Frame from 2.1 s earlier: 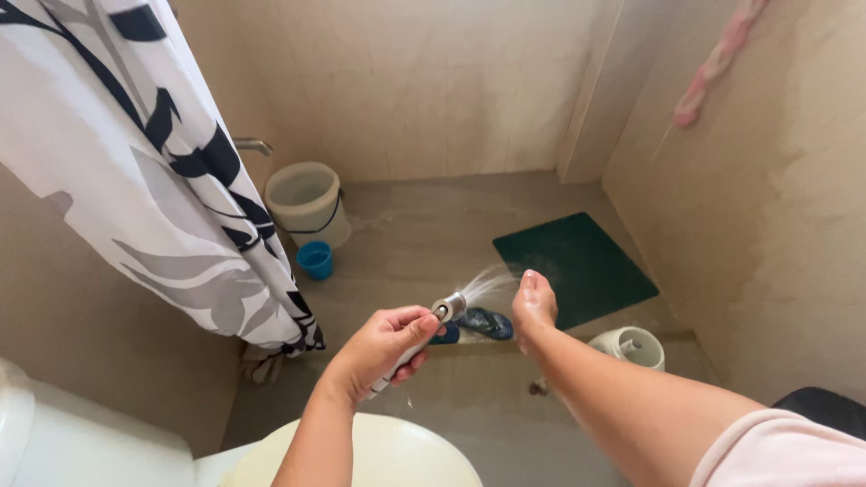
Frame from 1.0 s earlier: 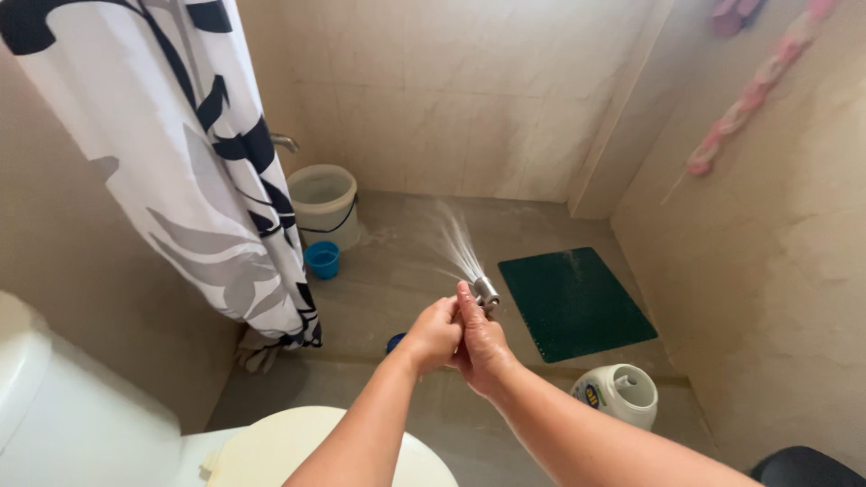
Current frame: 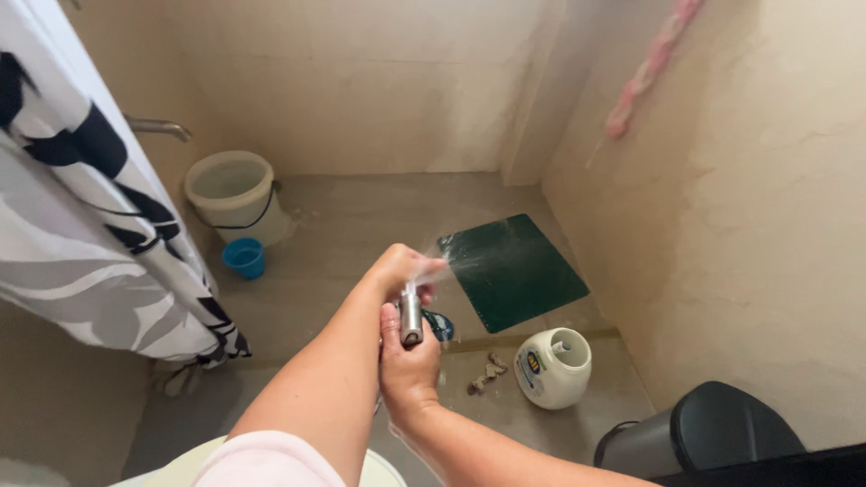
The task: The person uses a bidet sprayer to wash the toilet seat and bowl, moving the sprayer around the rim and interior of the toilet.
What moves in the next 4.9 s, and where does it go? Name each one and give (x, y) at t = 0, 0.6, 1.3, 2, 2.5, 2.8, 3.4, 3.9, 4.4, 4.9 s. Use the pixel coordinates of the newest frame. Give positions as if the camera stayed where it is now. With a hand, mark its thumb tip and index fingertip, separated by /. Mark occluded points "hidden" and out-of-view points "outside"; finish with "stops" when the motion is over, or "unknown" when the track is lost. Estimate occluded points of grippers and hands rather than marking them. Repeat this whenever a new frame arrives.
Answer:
chrome bidet sprayer: (410, 325) (367, 298) (353, 377) (449, 467) (392, 385) (385, 376) (375, 351) (343, 344) (324, 343) (335, 349)
left hand: (443, 265)/(435, 277) (334, 278)/(372, 291) (359, 404)/(357, 361) outside/(456, 485) (394, 410)/(408, 396) (377, 395)/(403, 386) (358, 348)/(385, 367) (325, 327)/(356, 366) (301, 328)/(331, 368) (319, 342)/(340, 375)
right hand: (385, 305)/(384, 327) (344, 270)/(344, 279) (406, 326)/(355, 361) (487, 359)/(476, 362) (488, 365)/(472, 367) (450, 343)/(394, 360) (433, 303)/(399, 323) (498, 301)/(487, 303) (496, 316)/(487, 329) (473, 290)/(462, 300)

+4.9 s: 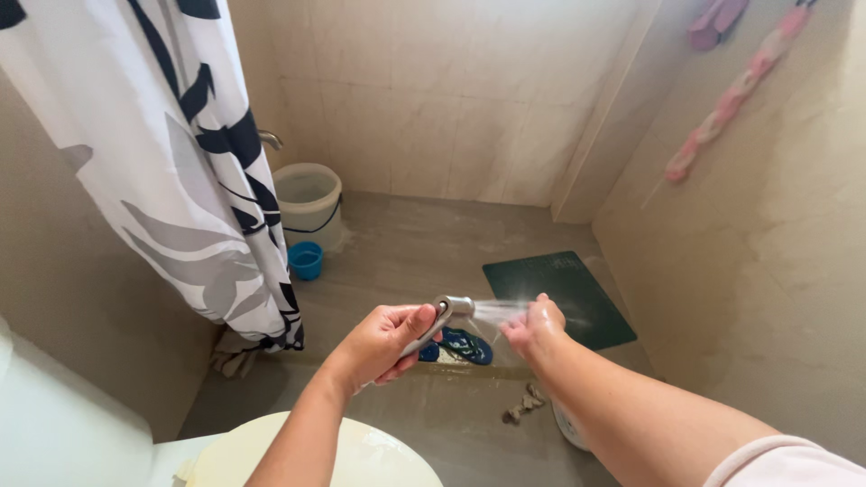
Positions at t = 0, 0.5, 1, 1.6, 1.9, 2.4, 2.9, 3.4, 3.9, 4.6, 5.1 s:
chrome bidet sprayer: (438, 318) (402, 301) (335, 287) (306, 292) (329, 288) (378, 311) (393, 336) (378, 330) (435, 348) (448, 357) (475, 421)
left hand: (429, 308)/(437, 343) (379, 279)/(411, 322) (303, 275)/(352, 306) (262, 285)/(330, 305) (288, 279)/(349, 302) (351, 290)/(392, 332) (373, 319)/(400, 360) (360, 319)/(386, 351) (426, 355)/(424, 375) (443, 367)/(428, 380) (479, 439)/(465, 436)
right hand: (540, 295)/(527, 306) (537, 303)/(528, 312) (555, 324)/(547, 330) (538, 326)/(527, 330) (527, 326)/(517, 329) (538, 332)/(524, 335) (534, 351)/(523, 355) (534, 355)/(522, 358) (524, 348)/(511, 352) (519, 347)/(505, 352) (518, 373)/(503, 377)

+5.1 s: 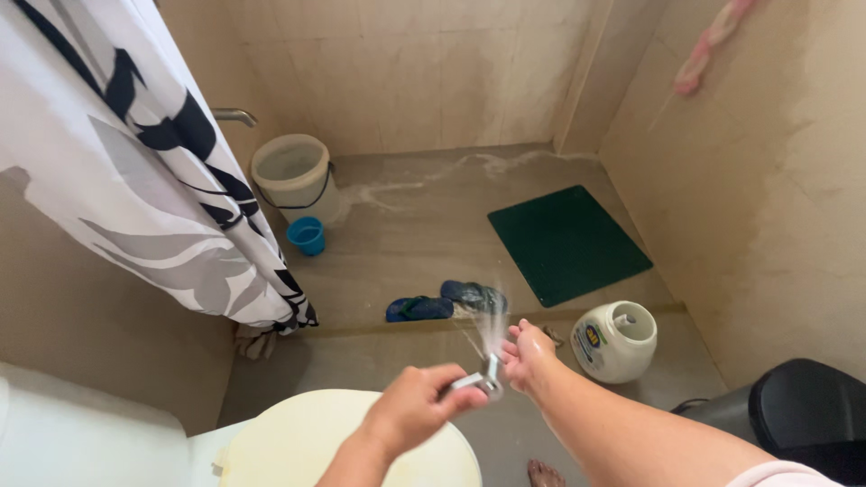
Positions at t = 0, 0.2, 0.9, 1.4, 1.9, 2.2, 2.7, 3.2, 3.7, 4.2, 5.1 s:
chrome bidet sprayer: (479, 380) (472, 370) (428, 391) (463, 417) (559, 423) (541, 420) (541, 392) (442, 358) (398, 317) (493, 350) (517, 360)
left hand: (483, 398)/(470, 395) (480, 388)/(461, 382) (439, 406)/(425, 401) (476, 426)/(462, 431) (572, 438)/(548, 434) (554, 435)/(526, 440) (542, 398)/(529, 412) (422, 347)/(450, 380) (380, 308)/(407, 340) (490, 362)/(483, 381) (524, 372)/(506, 380)
right hand: (523, 322)/(509, 327) (528, 327)/(515, 332) (487, 316)/(470, 325) (491, 337)/(473, 346) (545, 374)/(533, 385) (558, 385)/(543, 392) (561, 371)/(543, 379) (554, 364)/(535, 372) (536, 313)/(519, 322) (523, 314)/(505, 323) (549, 304)/(529, 313)

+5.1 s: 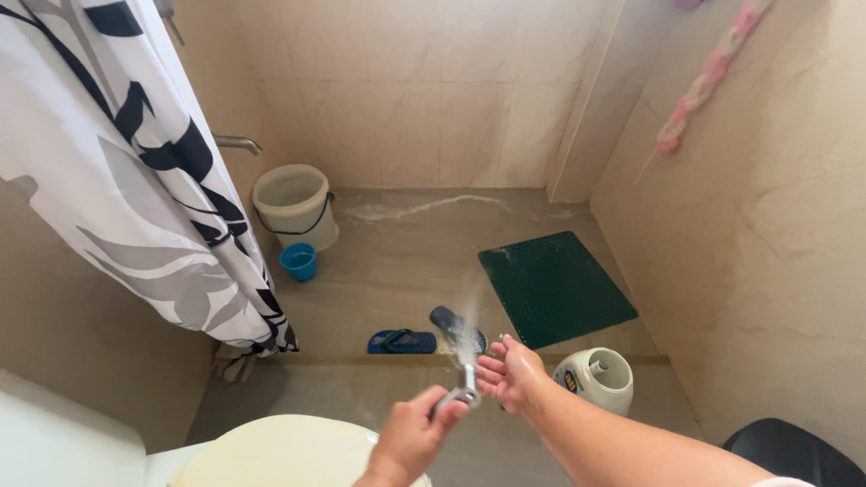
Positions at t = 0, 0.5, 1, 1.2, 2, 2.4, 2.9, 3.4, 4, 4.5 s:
chrome bidet sprayer: (461, 392) (261, 395) (418, 333) (444, 342) (423, 346) (387, 331) (334, 247) (349, 268) (342, 276) (329, 301)
left hand: (465, 404)/(451, 411) (260, 411)/(257, 405) (419, 350)/(411, 364) (442, 361)/(432, 371) (423, 371)/(417, 356) (391, 356)/(375, 338) (330, 270)/(323, 249) (345, 286)/(340, 271) (328, 293)/(326, 267) (304, 307)/(326, 307)
right hand: (508, 340)/(490, 347) (498, 341)/(482, 349) (483, 293)/(468, 300) (483, 279)/(468, 287) (471, 302)/(454, 313) (425, 268)/(408, 279) (351, 205)/(323, 244) (353, 234)/(338, 265) (362, 243)/(344, 273) (345, 253)/(325, 286)

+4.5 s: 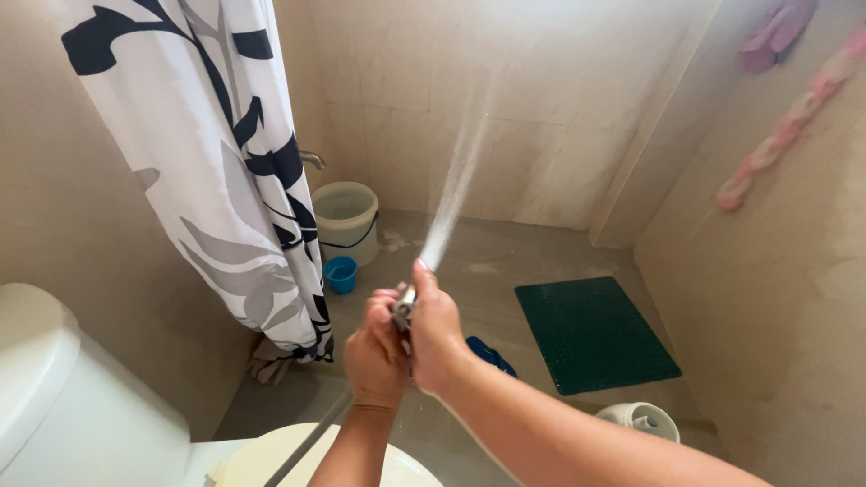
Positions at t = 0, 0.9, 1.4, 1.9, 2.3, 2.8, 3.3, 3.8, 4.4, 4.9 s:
chrome bidet sprayer: (405, 308) (429, 310) (453, 317) (447, 313) (436, 320) (414, 313) (431, 322) (425, 337) (432, 326) (464, 303)
left hand: (385, 311)/(398, 315) (399, 303)/(422, 330) (427, 304)/(442, 327) (421, 299)/(436, 327) (411, 305)/(424, 333) (382, 306)/(403, 327) (407, 309)/(426, 336) (404, 325)/(428, 348) (411, 326)/(416, 336) (450, 323)/(447, 318)
right hand: (424, 265)/(401, 294) (462, 286)/(435, 296) (487, 291)/(459, 299) (482, 298)/(447, 307) (465, 290)/(433, 318) (441, 284)/(414, 304) (462, 300)/(433, 313) (460, 317)/(436, 335) (452, 292)/(427, 314) (452, 291)/(440, 317)

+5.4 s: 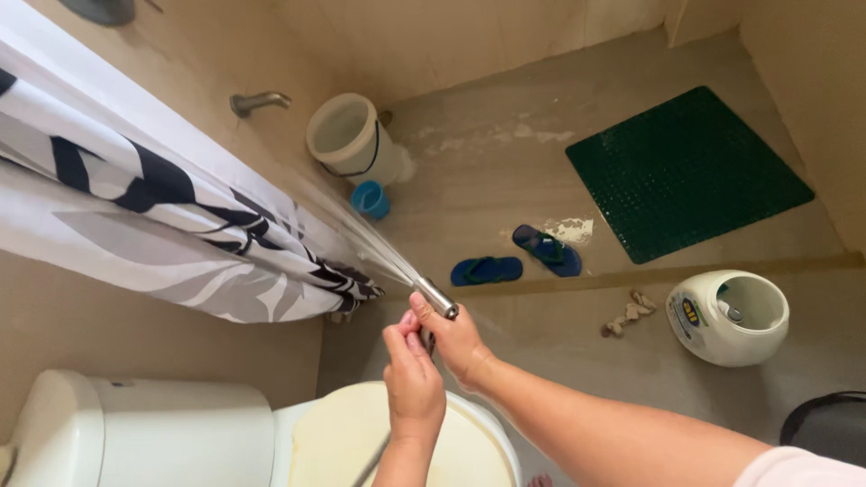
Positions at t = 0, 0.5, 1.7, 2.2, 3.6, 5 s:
chrome bidet sprayer: (433, 303) (425, 325) (339, 297) (258, 386) (318, 363) outside
left hand: (414, 332)/(415, 325) (382, 249)/(395, 262) (332, 311)/(345, 302) (239, 418)/(294, 411) (330, 204)/(345, 226) outside
right hand: (416, 297)/(411, 325) (404, 315)/(404, 315) (355, 255)/(342, 286) (343, 192)/(348, 207) (299, 388)/(306, 367) (352, 372)/(350, 380)

